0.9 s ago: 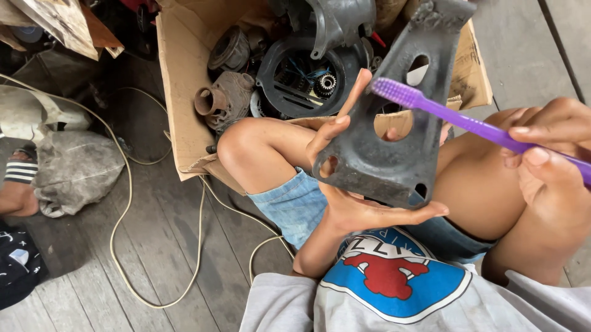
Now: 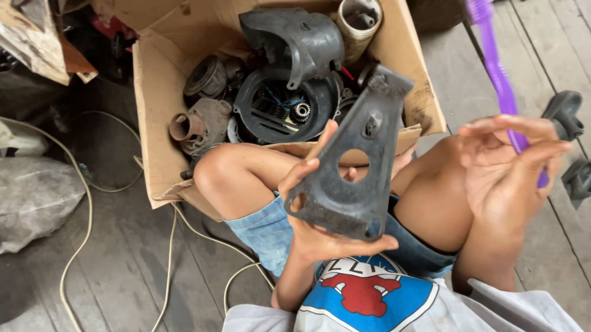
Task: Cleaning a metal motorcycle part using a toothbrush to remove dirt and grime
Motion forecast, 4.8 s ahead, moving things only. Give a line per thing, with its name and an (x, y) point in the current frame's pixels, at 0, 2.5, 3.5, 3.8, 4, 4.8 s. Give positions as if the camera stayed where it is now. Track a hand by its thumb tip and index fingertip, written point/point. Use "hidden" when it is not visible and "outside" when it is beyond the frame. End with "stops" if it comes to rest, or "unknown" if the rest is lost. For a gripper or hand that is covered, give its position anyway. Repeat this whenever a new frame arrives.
black triangular metal bracket: (357, 157) (396, 182) (383, 165) (351, 126) (366, 122) (340, 135)
purple toothbrush: (503, 92) (474, 133) (541, 100) (480, 142) (414, 200) (416, 176)
left hand: (392, 249)/(317, 163) (19, 295)/outside (300, 161)/(341, 141) (288, 145)/(313, 116) (300, 154)/(320, 115) (274, 185)/(289, 141)
right hand: (560, 146)/(502, 124) (494, 150)/(471, 147) (538, 145)/(509, 128) (547, 212)/(477, 205) (496, 237)/(412, 230) (445, 201)/(418, 200)

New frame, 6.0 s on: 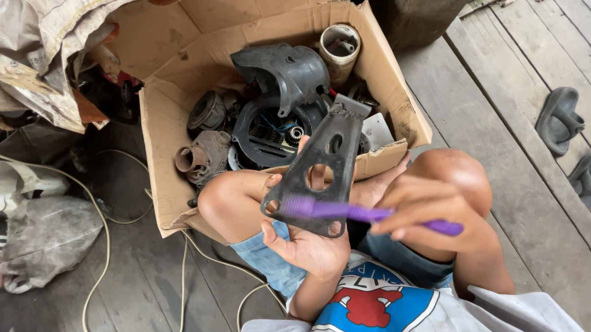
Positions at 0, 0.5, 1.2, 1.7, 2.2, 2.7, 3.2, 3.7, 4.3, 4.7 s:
black triangular metal bracket: (320, 172) (314, 170) (320, 173) (311, 169) (314, 169) (308, 172) (317, 177) (324, 181) (319, 181) (320, 177)
purple toothbrush: (371, 215) (409, 168) (375, 217) (389, 171) (373, 200) (370, 213) (397, 182) (398, 195) (386, 198) (390, 185)
left hand: (265, 221)/(272, 178) (257, 228)/(272, 183) (261, 228)/(275, 179) (258, 217)/(270, 179) (259, 220)/(272, 178) (258, 220)/(268, 181) (259, 221)/(277, 184) (264, 225)/(286, 192) (262, 227)/(283, 190) (266, 223)/(279, 185)
right hand: (395, 237)/(374, 231) (433, 185)/(411, 184) (422, 234)/(380, 233) (413, 187)/(390, 187) (398, 221)/(375, 216) (396, 233)/(373, 227) (424, 199)/(399, 197) (421, 212)/(395, 212) (410, 218)/(387, 214) (426, 246)/(385, 201)

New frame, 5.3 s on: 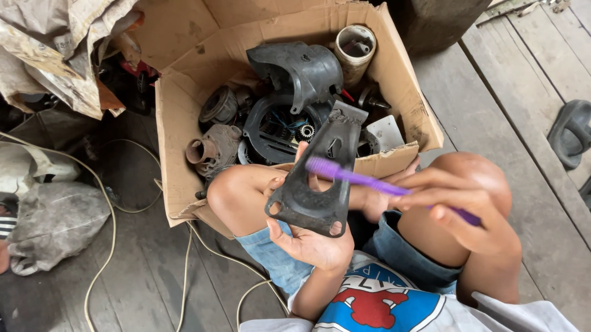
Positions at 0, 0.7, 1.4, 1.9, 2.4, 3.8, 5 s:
black triangular metal bracket: (321, 172) (316, 174) (306, 178) (289, 172) (285, 173) (289, 172) (287, 185)
purple toothbrush: (395, 191) (397, 193) (406, 195) (384, 214) (377, 212) (381, 209) (372, 219)
left hand: (270, 219)/(281, 184) (263, 220)/(274, 184) (255, 228)/(260, 187) (241, 228)/(252, 181) (241, 231)/(247, 182) (242, 230)/(249, 200) (240, 244)/(249, 218)
right hand: (437, 216)/(395, 205) (439, 204)/(401, 200) (443, 205)/(409, 207) (413, 227)/(385, 222) (404, 228)/(379, 220) (415, 220)/(383, 220) (401, 242)/(375, 227)

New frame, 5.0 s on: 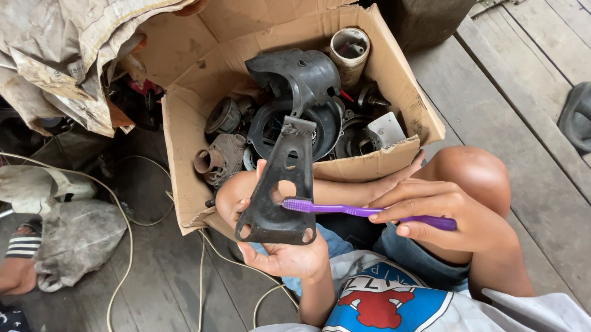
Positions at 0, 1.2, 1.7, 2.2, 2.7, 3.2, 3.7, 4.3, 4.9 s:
black triangular metal bracket: (284, 185) (284, 189) (294, 179) (292, 174) (297, 176) (305, 164) (309, 168) (302, 167) (312, 165)
purple toothbrush: (369, 213) (389, 223) (391, 230) (384, 226) (387, 221) (395, 202) (377, 209) (367, 209) (380, 215)
left hand: (242, 245)/(249, 219) (238, 239)/(243, 202) (248, 232)/(253, 203) (248, 225)/(254, 189) (251, 226)/(256, 186) (259, 210)/(272, 173) (258, 207)/(271, 173) (260, 204)/(265, 177) (260, 201)/(275, 167)
right hand: (398, 233)/(373, 221) (420, 240)/(392, 231) (420, 251)/(391, 240) (411, 244)/(383, 236) (411, 243)/(385, 233) (419, 220)/(398, 207) (406, 243)/(379, 218) (390, 237)/(367, 218) (405, 250)/(378, 226)

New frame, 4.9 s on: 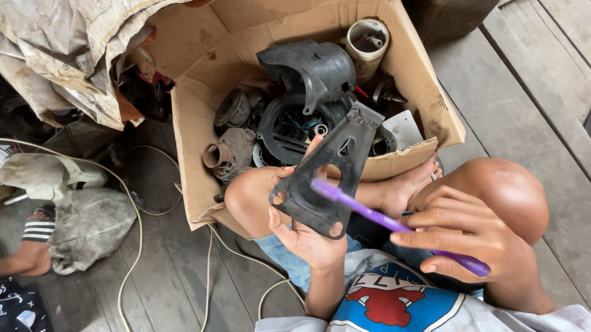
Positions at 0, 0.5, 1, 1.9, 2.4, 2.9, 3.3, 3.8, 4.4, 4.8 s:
black triangular metal bracket: (330, 172) (332, 171) (332, 174) (335, 173) (331, 172) (340, 175) (348, 176) (341, 177) (332, 177) (339, 176)
purple toothbrush: (399, 228) (405, 197) (399, 204) (396, 216) (388, 228) (397, 206) (397, 212) (402, 198) (391, 220) (398, 225)
left hand: (274, 208)/(291, 172) (268, 212)/(286, 187) (279, 207)/(295, 179) (282, 206)/(294, 173) (281, 205)/(298, 172) (285, 196)/(304, 151) (290, 193)/(312, 149) (286, 203)/(313, 154) (282, 207)/(299, 177) (287, 205)/(310, 178)
right hand: (426, 268)/(396, 239) (431, 220)/(405, 208) (421, 231)/(397, 215) (423, 240)/(396, 225) (416, 252)/(386, 239) (422, 227)/(393, 218) (424, 231)/(394, 222) (430, 217)/(407, 209) (416, 244)/(394, 229) (424, 248)/(400, 236)

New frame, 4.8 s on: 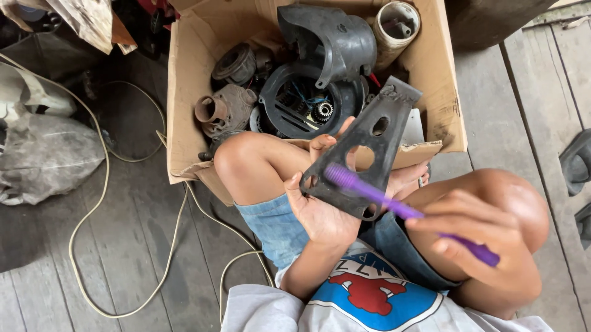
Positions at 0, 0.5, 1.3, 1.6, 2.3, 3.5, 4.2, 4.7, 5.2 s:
black triangular metal bracket: (362, 152) (361, 153) (361, 156) (361, 155) (360, 156) (365, 154) (351, 159) (358, 166) (354, 172)
purple toothbrush: (411, 214) (418, 209) (409, 218) (401, 237) (405, 222) (398, 222) (420, 203) (453, 183) (457, 187)
left hand: (299, 172)/(330, 148) (299, 175)/(321, 147) (297, 179)/(323, 151) (297, 180)/(349, 126) (297, 176)/(325, 153) (302, 172)/(330, 151) (289, 190)/(304, 154) (281, 192)/(305, 153) (281, 177)/(296, 149)
right hand: (435, 241)/(410, 226) (445, 234)/(423, 214) (430, 246)/(411, 230) (422, 267)/(403, 248) (430, 256)/(404, 234) (422, 248)/(397, 227) (448, 226)/(429, 210) (484, 205)/(461, 198) (491, 211)/(472, 205)

